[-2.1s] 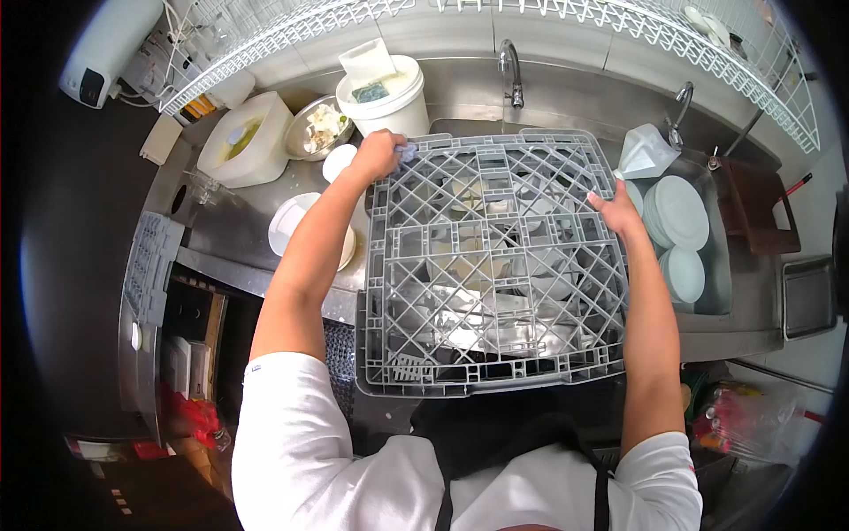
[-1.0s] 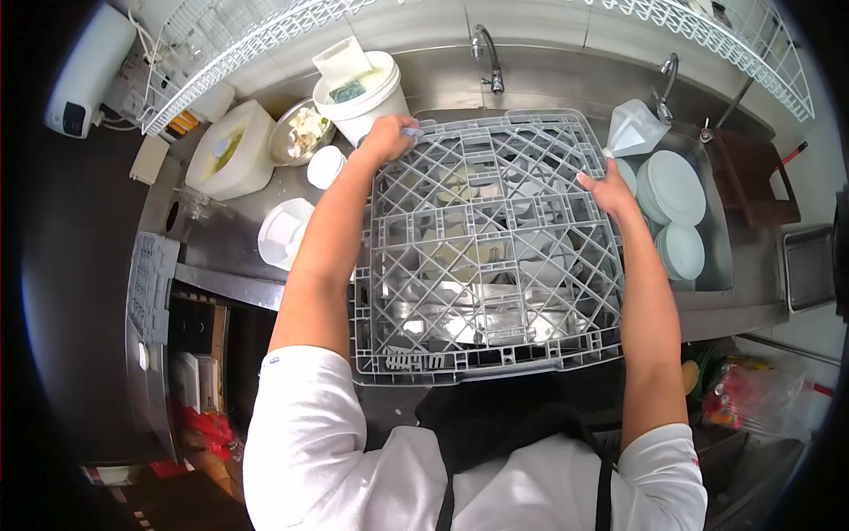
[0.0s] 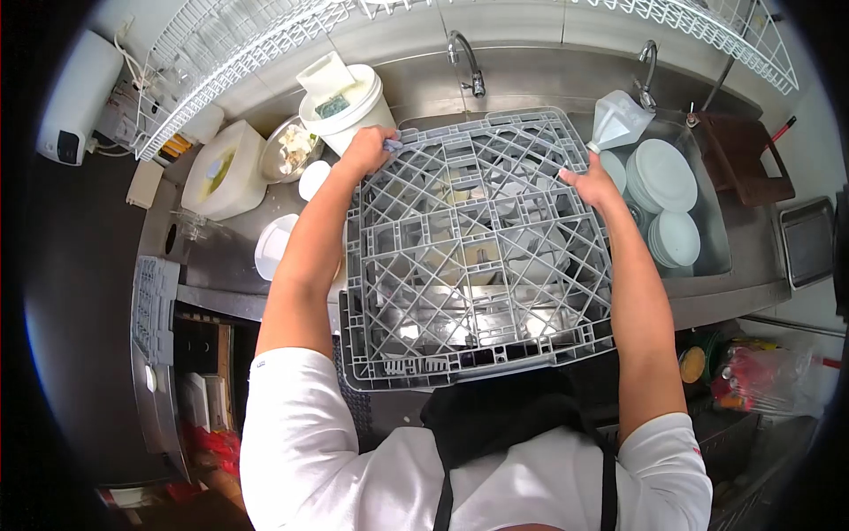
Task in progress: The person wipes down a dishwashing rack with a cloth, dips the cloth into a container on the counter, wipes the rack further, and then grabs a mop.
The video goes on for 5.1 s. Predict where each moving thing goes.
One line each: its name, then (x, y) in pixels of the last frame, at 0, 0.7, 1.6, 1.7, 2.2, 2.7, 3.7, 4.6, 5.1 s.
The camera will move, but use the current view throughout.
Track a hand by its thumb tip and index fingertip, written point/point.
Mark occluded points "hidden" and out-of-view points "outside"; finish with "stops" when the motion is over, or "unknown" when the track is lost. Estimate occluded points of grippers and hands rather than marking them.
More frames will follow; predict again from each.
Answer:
gray plastic dishwashing rack: (478, 240) (480, 238) (448, 239) (442, 240) (443, 239) (451, 241) (427, 250) (392, 255) (405, 251)
light blue cloth: (393, 143) (357, 141) (375, 189) (372, 197) (369, 177) (378, 160) (349, 158) (343, 210) (347, 166)
left hand: (386, 152)/(392, 141) (358, 139)/(351, 128) (398, 261)/(360, 219) (398, 260)/(358, 220) (396, 258)/(359, 222) (409, 308)/(371, 270) (406, 314)/(374, 274) stops
right hand: (559, 170)/(589, 150) (563, 172)/(595, 152) (378, 187)/(376, 178) (375, 211)/(371, 200) (374, 183)/(370, 169) (371, 160)/(376, 150) (352, 158)/(348, 147) (353, 221)/(344, 209) (352, 159)/(341, 155)

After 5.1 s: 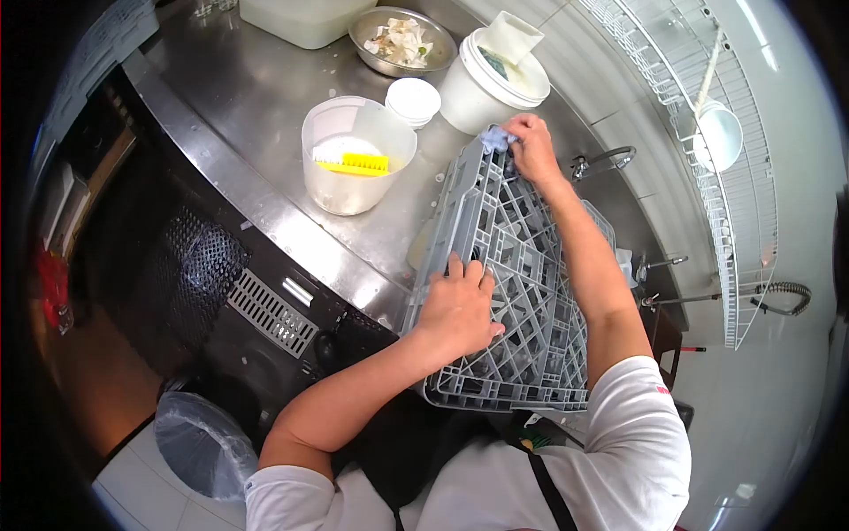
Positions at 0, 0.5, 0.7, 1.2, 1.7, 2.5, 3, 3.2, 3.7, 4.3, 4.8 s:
gray plastic dishwashing rack: (517, 272) (516, 276) (512, 277) (523, 276) (533, 280) (542, 280) (535, 284) (540, 287) (536, 286) stops
light blue cloth: (495, 139) (497, 152) (495, 158) (493, 161) (496, 136) (525, 119) (553, 178) (527, 146) (522, 156) (531, 150) (523, 147)
right hand: (507, 141)/(503, 127) (509, 157)/(492, 151) (505, 163)/(485, 156) (502, 169)/(485, 161) (501, 144)/(493, 137) (521, 125)/(520, 117) (557, 168)/(557, 163) (535, 149)/(535, 142) (530, 154)/(529, 155) (535, 146)/(535, 144) (512, 145)/(505, 141)

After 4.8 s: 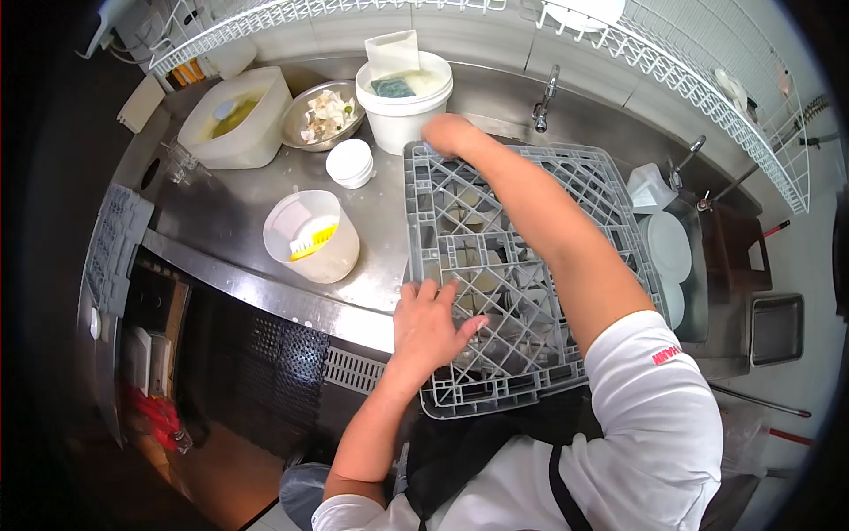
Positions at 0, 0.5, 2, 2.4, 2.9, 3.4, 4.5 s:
light blue cloth: (452, 139) (443, 142) (430, 151) (432, 150) (436, 161) (448, 154) (480, 162)
right hand: (444, 144)/(439, 143) (442, 141)/(438, 135) (447, 164)/(441, 158) (446, 163)/(434, 155) (447, 175)/(449, 167) (443, 155)/(448, 154) (438, 169)/(444, 165)

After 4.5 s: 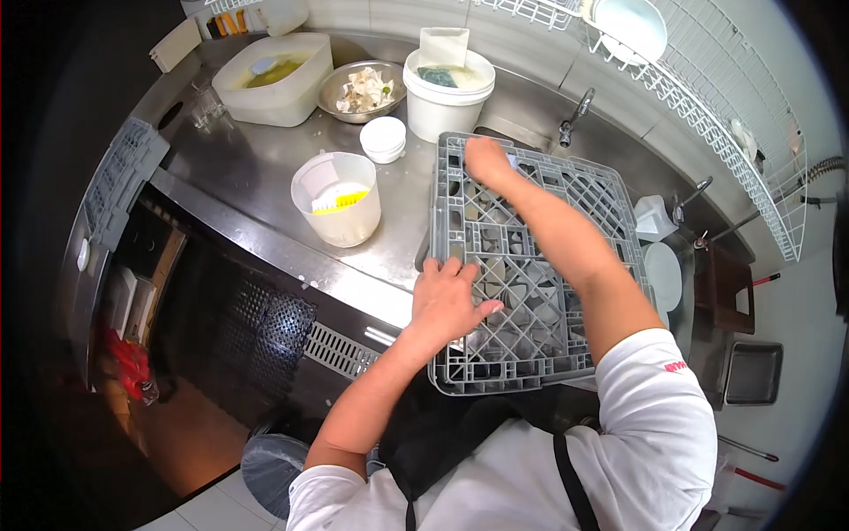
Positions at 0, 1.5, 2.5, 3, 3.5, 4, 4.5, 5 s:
light blue cloth: (511, 161) (506, 155) (483, 179) (493, 184) (513, 203) (487, 180) (477, 191) (482, 209)
right hand: (472, 159)/(477, 157) (492, 145)/(501, 154) (494, 188)/(495, 184) (498, 190)/(499, 189) (522, 211)/(522, 209) (502, 182)/(502, 182) (492, 194)/(487, 193) (497, 214)/(488, 212)

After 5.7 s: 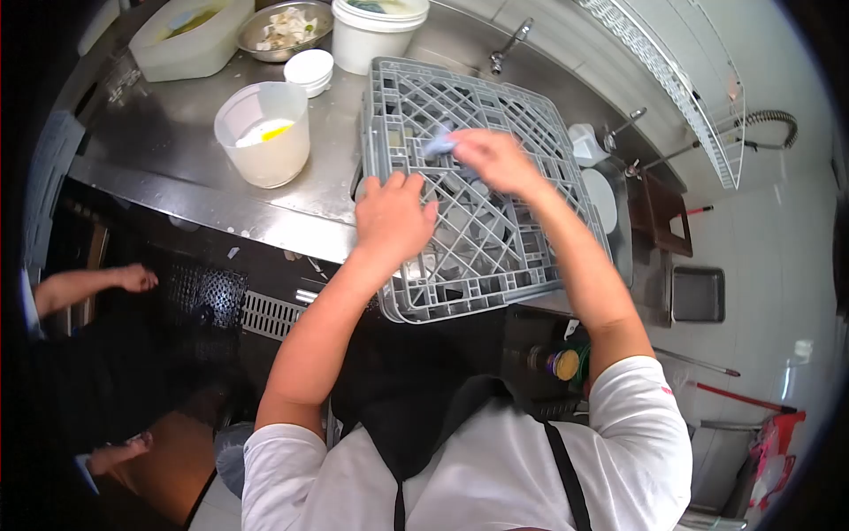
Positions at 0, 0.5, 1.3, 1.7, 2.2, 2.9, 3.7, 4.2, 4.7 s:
gray plastic dishwashing rack: (474, 182) (499, 185) (518, 197) (518, 192) (509, 192) stops
light blue cloth: (440, 142) (504, 210) (514, 197) (472, 165) (458, 173) (454, 167) (458, 164) (468, 170) (451, 172)
left hand: (429, 203)/(417, 185) (419, 203)/(419, 190) (501, 214)/(474, 185) (463, 175)/(454, 162) (458, 192)/(444, 185) (464, 176)/(443, 182) (458, 186)/(446, 184) (473, 192)/(450, 186) (456, 194)/(442, 180)
right hand: (457, 152)/(449, 139) (527, 219)/(515, 211) (549, 150)/(548, 130) (553, 176)/(553, 153) stops

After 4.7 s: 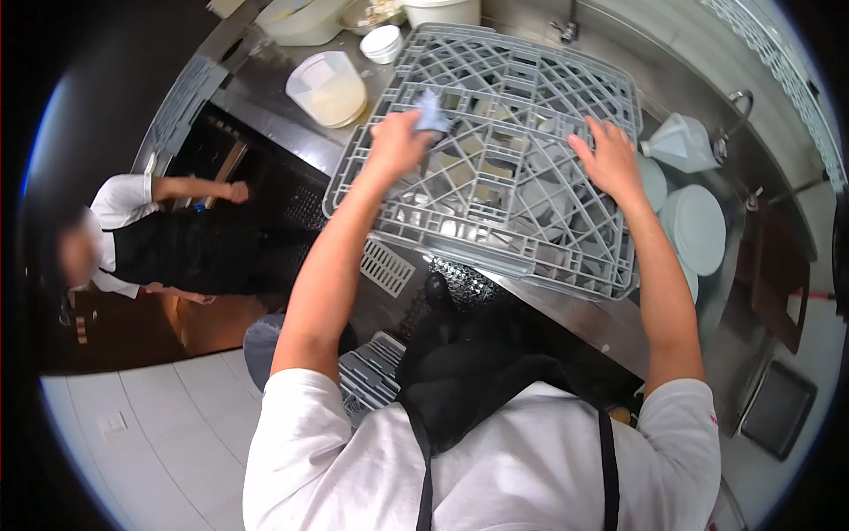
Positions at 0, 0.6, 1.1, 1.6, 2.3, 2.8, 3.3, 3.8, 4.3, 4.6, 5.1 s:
gray plastic dishwashing rack: (499, 151) (497, 164) (508, 152) (577, 158) (556, 138) (518, 127) (499, 125) (438, 145) (389, 156) (367, 152) (304, 161)
light blue cloth: (431, 115) (444, 109) (465, 114) (508, 116) (511, 115) (488, 111) (345, 111) (325, 102) (331, 69) (333, 68) (285, 80)
translucent plastic tub with yellow brush: (328, 89) (328, 89) (328, 89) (328, 89) (328, 89) (328, 89) (375, 86) (345, 78) (335, 45) (334, 43) (292, 53)
left hand: (433, 136)/(423, 122) (450, 117)/(442, 124) (473, 142)/(452, 111) (503, 139)/(500, 113) (503, 134)/(500, 114) (468, 112)/(482, 102) (340, 112)/(354, 97) (318, 98)/(326, 94) (326, 64)/(331, 58) (329, 65)/(336, 45) (281, 84)/(287, 62)
right hand: (574, 140)/(593, 119) (585, 139)/(596, 119) (598, 138)/(607, 115) (584, 194)/(610, 181) (560, 160)/(587, 188) (550, 159)/(572, 196) (506, 165)/(529, 204) (419, 176)/(455, 219) (352, 192)/(381, 236) (329, 187)/(358, 231) (281, 188)/(302, 218)

